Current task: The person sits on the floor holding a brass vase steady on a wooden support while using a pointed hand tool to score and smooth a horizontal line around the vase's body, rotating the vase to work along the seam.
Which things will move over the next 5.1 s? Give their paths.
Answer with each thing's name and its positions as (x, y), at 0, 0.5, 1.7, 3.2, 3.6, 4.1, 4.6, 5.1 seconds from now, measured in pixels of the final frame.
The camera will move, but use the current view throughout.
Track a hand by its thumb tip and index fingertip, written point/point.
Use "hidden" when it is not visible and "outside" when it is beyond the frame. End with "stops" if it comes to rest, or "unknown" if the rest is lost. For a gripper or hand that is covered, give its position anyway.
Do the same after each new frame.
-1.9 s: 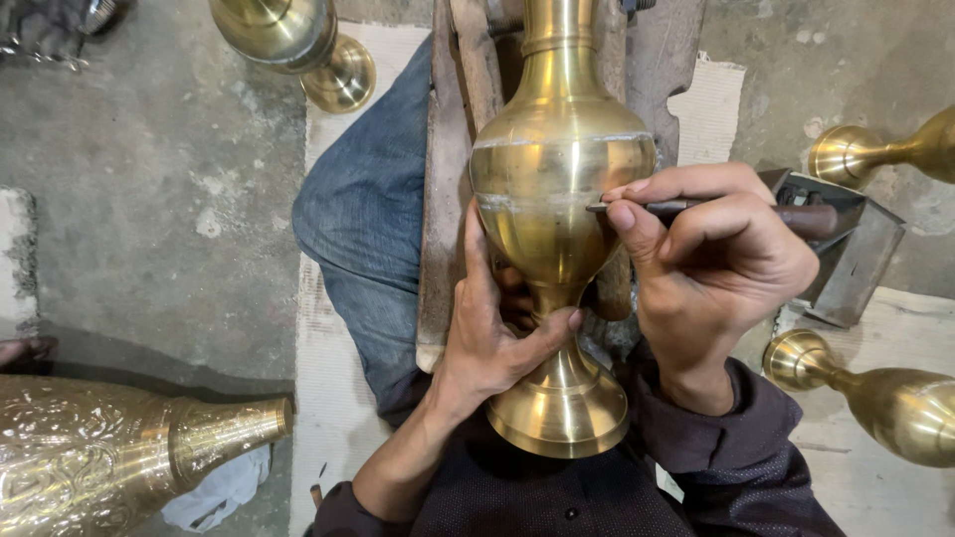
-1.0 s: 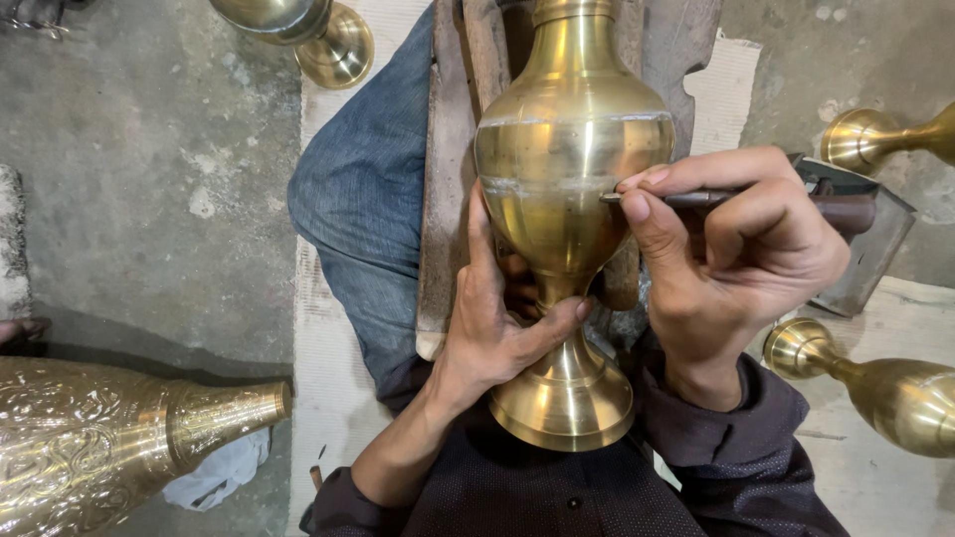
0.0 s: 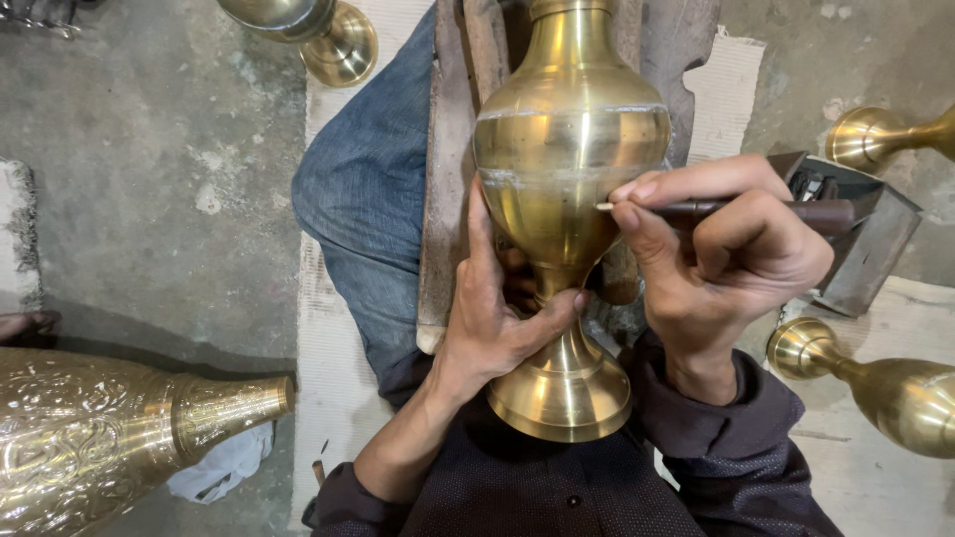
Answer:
pointed engraving tool with dark handle: (722, 210) (719, 223) (706, 248) (731, 240) (727, 234) (728, 210) (724, 181) (728, 187)
left hand: (574, 296)/(475, 163) (574, 298)/(479, 164) (573, 294)/(478, 162) (562, 295)/(477, 155) (598, 309)/(475, 155) (589, 310)/(465, 169) (585, 308)/(464, 179) (582, 309)/(463, 185)
right hand: (624, 200)/(691, 259) (622, 213)/(690, 271) (614, 240)/(673, 284) (650, 238)/(707, 287) (667, 237)/(713, 284) (660, 211)/(711, 264) (638, 174)/(683, 243) (635, 183)/(702, 244)

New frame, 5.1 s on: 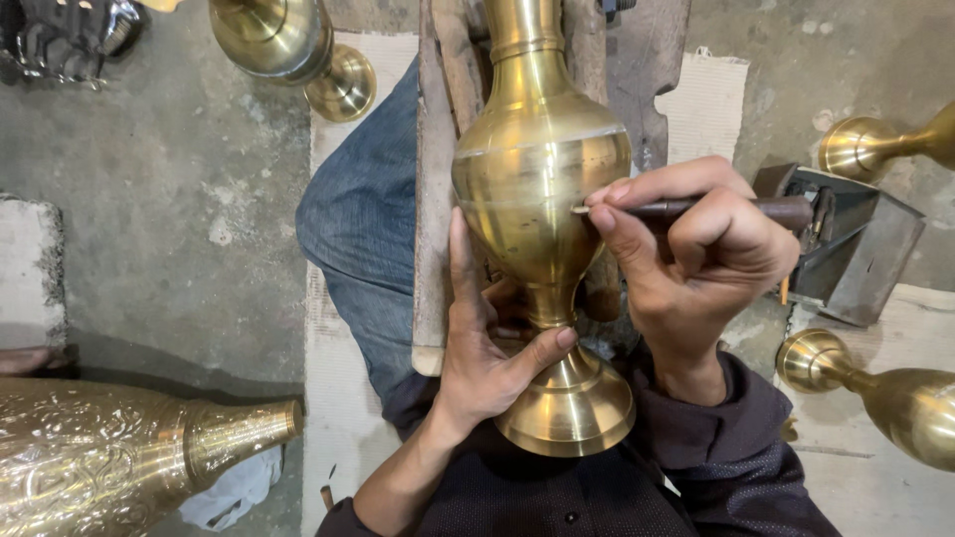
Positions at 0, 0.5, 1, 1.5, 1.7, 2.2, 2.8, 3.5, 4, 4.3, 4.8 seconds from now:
pointed engraving tool with dark handle: (691, 209) (691, 214) (690, 213) (692, 218) (691, 220) (688, 224) (689, 230) (686, 235) (684, 244) (683, 246) (678, 257)
right hand: (604, 208)/(672, 264) (603, 206)/(672, 263) (605, 204)/(671, 261) (601, 210)/(677, 264) (603, 210)/(675, 266) (603, 215)/(671, 268) (597, 226)/(671, 275) (597, 235)/(668, 281) (592, 244)/(664, 285) (594, 251)/(662, 285) (586, 259)/(655, 295)

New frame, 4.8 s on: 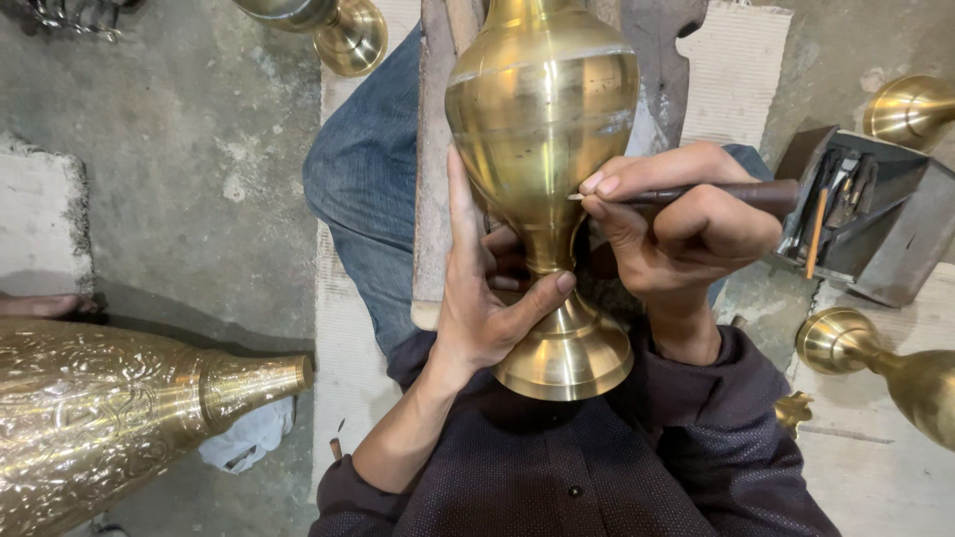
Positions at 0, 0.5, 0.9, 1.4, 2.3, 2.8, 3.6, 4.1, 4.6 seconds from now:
pointed engraving tool with dark handle: (683, 195) (679, 201) (674, 203) (738, 205) (719, 178) (699, 129) (707, 125) (707, 129) (706, 137)
left hand: (566, 274)/(444, 153) (566, 268)/(445, 148) (564, 266)/(444, 147) (585, 272)/(448, 150) (575, 263)/(454, 136) (565, 265)/(443, 146) (569, 269)/(445, 145) (569, 273)/(444, 152) (566, 276)/(444, 158)
right hand: (584, 196)/(657, 238) (585, 204)/(648, 243) (584, 202)/(646, 241) (668, 204)/(725, 251) (651, 182)/(707, 236) (614, 128)/(671, 193) (613, 122)/(685, 181) (614, 129)/(686, 179) (615, 140)/(684, 189)

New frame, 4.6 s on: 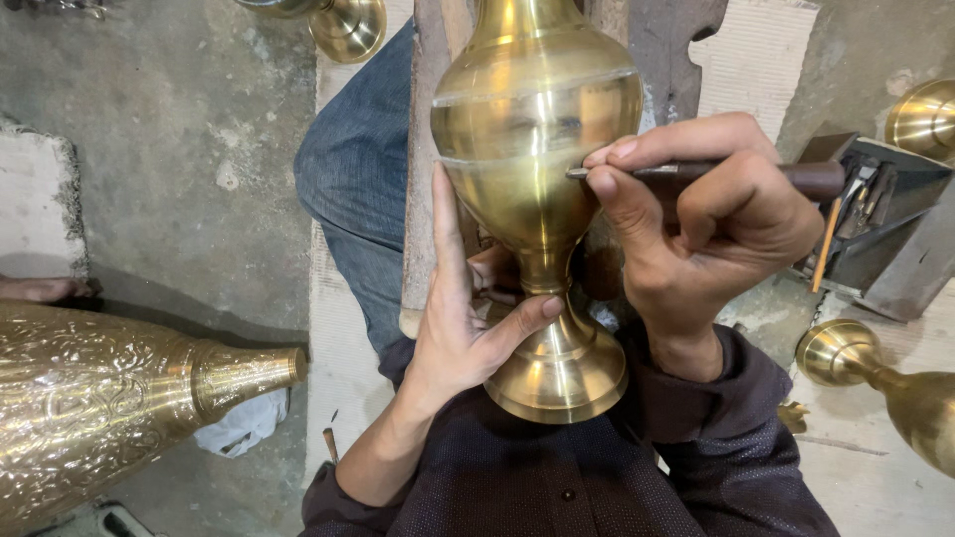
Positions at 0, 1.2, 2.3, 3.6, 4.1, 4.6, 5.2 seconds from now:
pointed engraving tool with dark handle: (704, 173) (695, 204) (682, 228) (724, 205) (711, 185) (715, 169) (704, 166)
left hand: (554, 299)/(429, 173) (558, 292)/(434, 163) (554, 290)/(427, 166) (566, 282)/(432, 145) (562, 281)/(437, 148) (563, 283)/(446, 158) (558, 290)/(444, 164)
right hand: (606, 170)/(678, 226) (591, 206)/(671, 251) (588, 228)/(654, 267) (647, 209)/(705, 263) (631, 190)/(693, 250) (624, 174)/(684, 238) (608, 163)/(671, 218)

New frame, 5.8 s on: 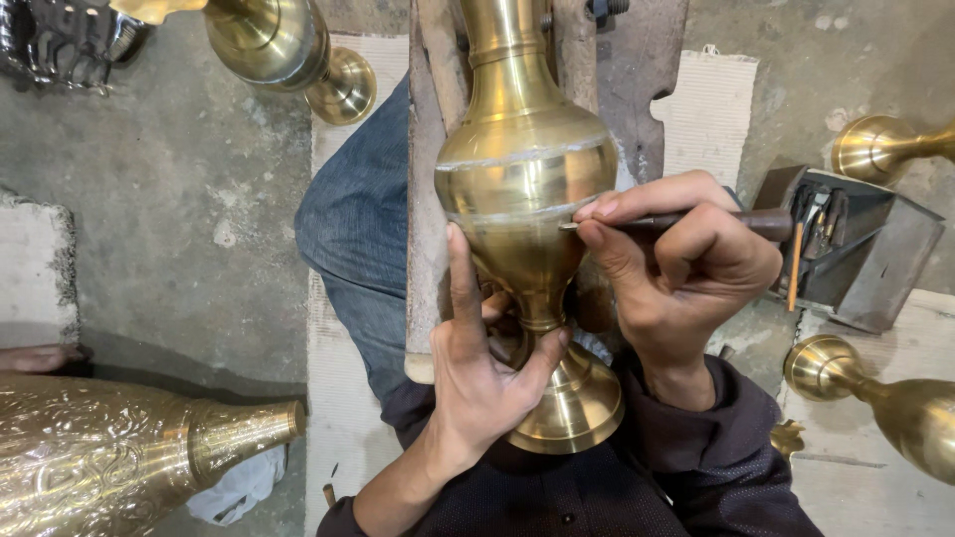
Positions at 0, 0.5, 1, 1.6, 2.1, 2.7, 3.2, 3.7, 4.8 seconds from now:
pointed engraving tool with dark handle: (675, 222) (675, 224) (674, 227) (673, 234) (672, 241) (669, 255) (662, 265) (657, 275) (690, 258)
left hand: (555, 331)/(439, 228) (552, 330)/(440, 226) (551, 331)/(438, 227) (553, 331)/(440, 226) (554, 329)/(441, 225) (555, 330)/(440, 226) (549, 330)/(434, 231) (550, 332)/(434, 228) (580, 322)/(439, 202)
right hand: (589, 220)/(660, 270) (586, 222)/(661, 279) (591, 220)/(656, 273) (584, 233)/(656, 289) (584, 248)/(656, 295) (579, 258)/(653, 300) (576, 268)/(642, 306) (576, 280)/(639, 315) (633, 272)/(691, 307)

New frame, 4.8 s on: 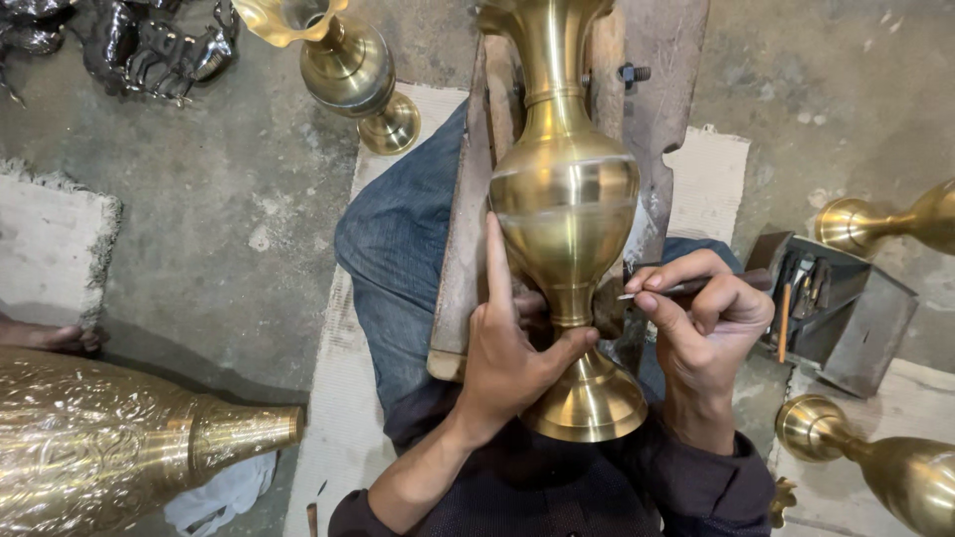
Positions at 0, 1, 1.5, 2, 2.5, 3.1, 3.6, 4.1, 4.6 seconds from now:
plain brass vase with fluted rim: (563, 201) (554, 192) (564, 226) (586, 319) (577, 311) (575, 294) (572, 301) stops
pointed engraving tool with dark handle: (694, 286) (611, 417) (757, 408) (740, 123) (685, 97) (718, 263) (695, 287) (697, 294) (699, 301)
left hand: (597, 330)/(485, 216) (517, 65)/(542, 75) (442, 219)/(402, 133) (573, 431)/(590, 431) (546, 393)/(541, 362) (594, 434)/(591, 384) stops
right hand: (644, 295)/(693, 331) (599, 428)/(598, 408) (742, 366)/(741, 360) (677, 111)/(682, 85) (620, 96)/(620, 72) (671, 274)/(710, 195) (628, 297)/(661, 238) (620, 295)/(640, 291) (621, 304)/(657, 330)

